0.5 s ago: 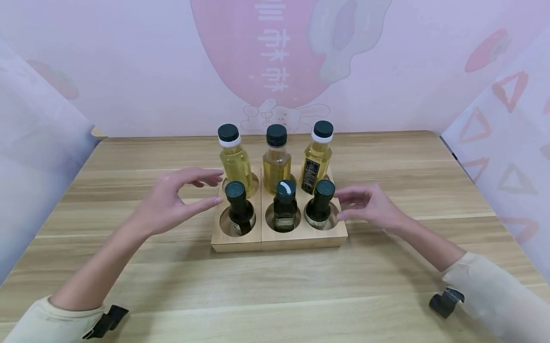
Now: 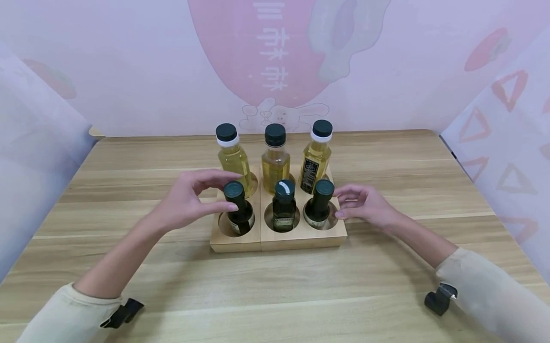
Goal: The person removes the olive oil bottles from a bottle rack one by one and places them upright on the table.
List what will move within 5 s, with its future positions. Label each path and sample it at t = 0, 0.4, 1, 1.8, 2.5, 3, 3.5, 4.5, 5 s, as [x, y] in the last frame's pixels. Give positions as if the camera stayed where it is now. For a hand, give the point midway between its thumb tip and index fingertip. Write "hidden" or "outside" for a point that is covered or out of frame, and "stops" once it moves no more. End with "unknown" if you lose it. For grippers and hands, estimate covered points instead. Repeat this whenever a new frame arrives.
small round dark olive oil bottle: [239, 209] [238, 209] [239, 209] [235, 206] [231, 199] [230, 194] [228, 191] [213, 182] [195, 175]
left hand: [229, 193] [234, 197] [234, 197] [228, 188] [223, 181] [222, 173] [219, 168] [201, 154] [182, 144]

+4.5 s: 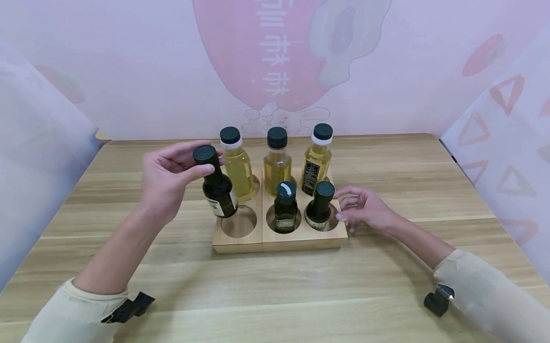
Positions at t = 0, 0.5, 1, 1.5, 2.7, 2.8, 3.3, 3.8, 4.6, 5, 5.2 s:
small round dark olive oil bottle: [217, 184] [200, 177] [189, 171] [182, 164] [175, 157] [174, 156] [172, 155] stops
left hand: [205, 157] [187, 147] [174, 140] [165, 136] [158, 131] [158, 132] [155, 131] [153, 131] [154, 132] [151, 132] [146, 135]

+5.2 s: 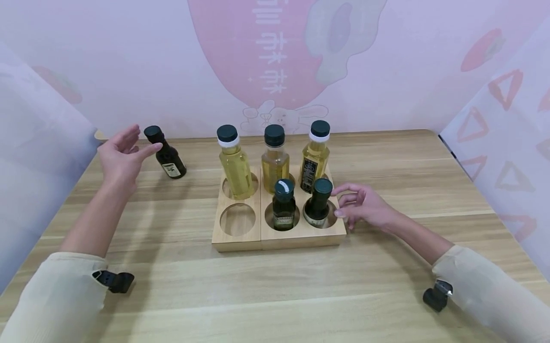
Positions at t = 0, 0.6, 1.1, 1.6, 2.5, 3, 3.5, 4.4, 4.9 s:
left hand: [142, 133] [160, 140] [196, 145] [216, 141] [225, 141] [226, 141] [226, 142] [225, 139] [223, 135]

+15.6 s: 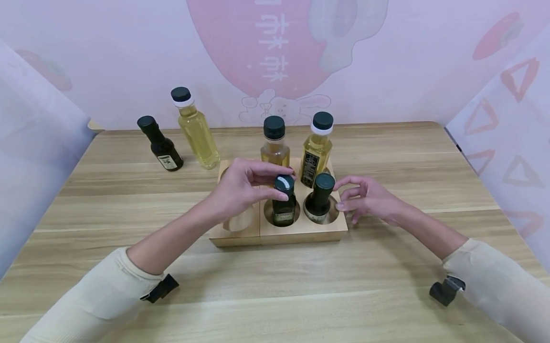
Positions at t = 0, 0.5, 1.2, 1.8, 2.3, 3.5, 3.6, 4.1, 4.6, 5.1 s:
square dark olive oil bottle with white-marked cap: [284, 200] [283, 201] [282, 199] [280, 196] [281, 192] [277, 187] [277, 188] [269, 181] [256, 176] [243, 167]
left hand: [280, 185] [279, 184] [279, 181] [276, 178] [276, 171] [272, 160] [270, 160] [261, 153] [248, 145] [232, 133]

